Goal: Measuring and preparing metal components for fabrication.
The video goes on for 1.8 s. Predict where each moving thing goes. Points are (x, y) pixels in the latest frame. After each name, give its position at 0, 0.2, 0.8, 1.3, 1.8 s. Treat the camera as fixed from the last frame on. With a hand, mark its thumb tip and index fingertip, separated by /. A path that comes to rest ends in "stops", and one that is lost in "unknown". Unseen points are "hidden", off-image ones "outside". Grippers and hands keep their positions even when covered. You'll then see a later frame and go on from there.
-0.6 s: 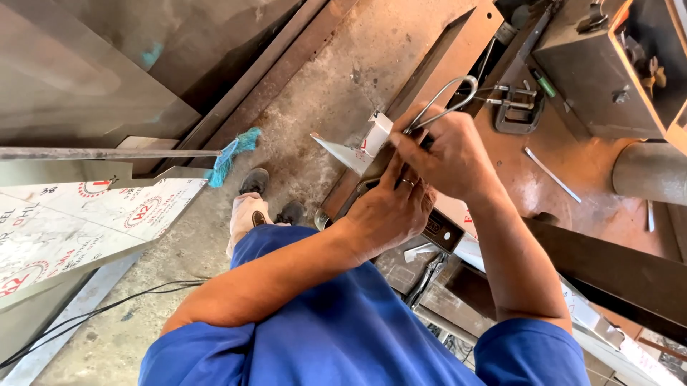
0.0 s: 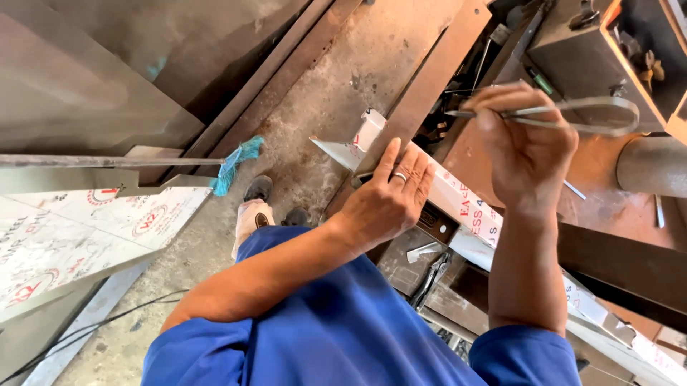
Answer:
steel try square: (424, 88) (423, 101) (587, 258) (403, 230) (358, 164)
metal scribing tool with loop handle: (547, 114) (479, 216) (523, 270) (560, 316) (456, 227)
left hand: (419, 194)/(428, 161) (421, 204)/(434, 175) outside/(601, 371) (508, 281)/(518, 256) (411, 186)/(425, 168)
right hand: (476, 115)/(475, 112) (481, 192)/(470, 180) unknown

